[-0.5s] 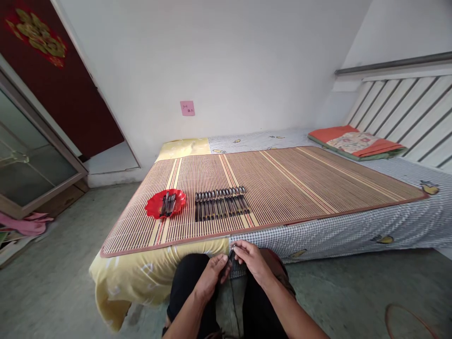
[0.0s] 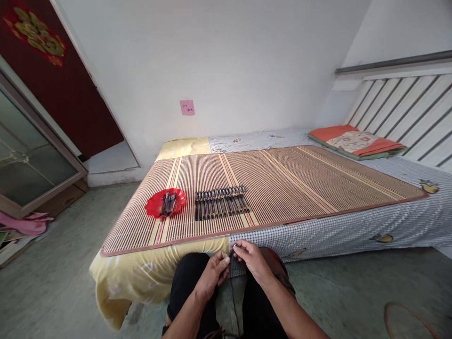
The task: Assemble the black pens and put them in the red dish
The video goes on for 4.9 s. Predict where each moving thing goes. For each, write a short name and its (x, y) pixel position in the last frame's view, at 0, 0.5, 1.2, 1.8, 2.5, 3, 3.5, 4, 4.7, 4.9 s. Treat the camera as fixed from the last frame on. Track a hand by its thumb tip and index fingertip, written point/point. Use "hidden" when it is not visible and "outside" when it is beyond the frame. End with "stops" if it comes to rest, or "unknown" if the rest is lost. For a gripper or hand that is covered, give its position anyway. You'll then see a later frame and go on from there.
black pen barrel: (227, 263) (226, 267) (218, 261) (218, 260) (225, 257) (258, 221) (251, 202) stops
right hand: (232, 246)/(231, 249) (237, 241)/(238, 240) (238, 240)/(238, 240) (235, 245)/(233, 247) (225, 248)/(226, 251) (248, 203)/(252, 206) (243, 191)/(245, 192) unknown

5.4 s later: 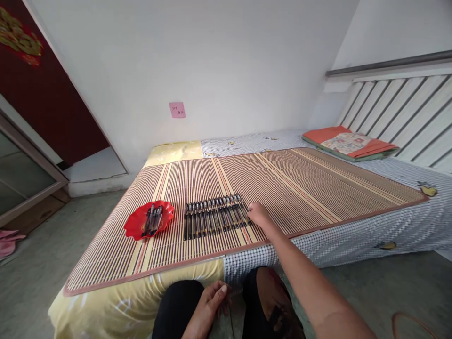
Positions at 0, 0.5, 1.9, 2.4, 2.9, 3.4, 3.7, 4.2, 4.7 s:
thin pen refill: hidden hidden (232, 242) (251, 214) stops
left hand: (229, 284)/(231, 296) (229, 285)/(231, 296) (229, 229)/(228, 227) (211, 261)/(210, 256) (201, 278)/(204, 276) stops
right hand: (249, 213)/(248, 213) (250, 208)/(249, 205) (234, 248)/(228, 232) (252, 220)/(249, 213) (251, 213)/(248, 212) stops

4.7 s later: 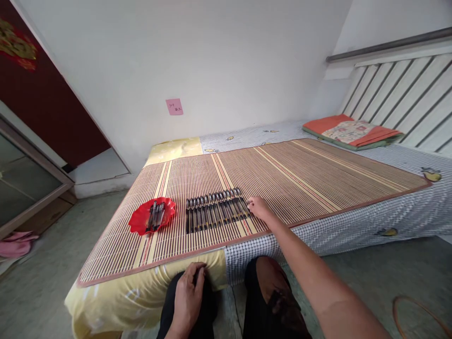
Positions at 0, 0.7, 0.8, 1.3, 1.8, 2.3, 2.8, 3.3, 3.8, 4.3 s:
right hand: (249, 206)/(245, 204) (257, 217)/(249, 211) (257, 217)/(248, 211) (253, 217)/(247, 210) (252, 218)/(247, 211) (255, 217)/(248, 211) stops

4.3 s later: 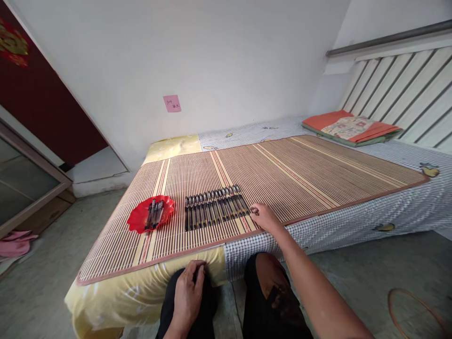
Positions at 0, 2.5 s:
left hand: (203, 266)/(206, 265) (177, 233)/(175, 230)

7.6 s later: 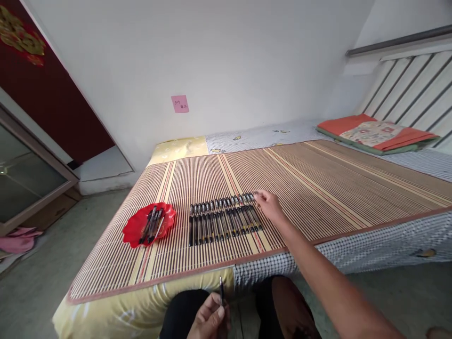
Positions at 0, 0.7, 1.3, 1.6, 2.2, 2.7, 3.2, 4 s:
black pen: hidden (231, 325) (230, 331) (231, 330) outside outside outside (220, 328)
thin pen refill: hidden hidden hidden hidden hidden hidden (276, 286) (236, 318)
right hand: (255, 198)/(251, 195) (226, 303)/(231, 308) (230, 312)/(227, 313) (230, 312)/(232, 310) (236, 311)/(234, 310) (237, 307)/(234, 302) (283, 258)/(281, 254) (237, 299)/(235, 299)

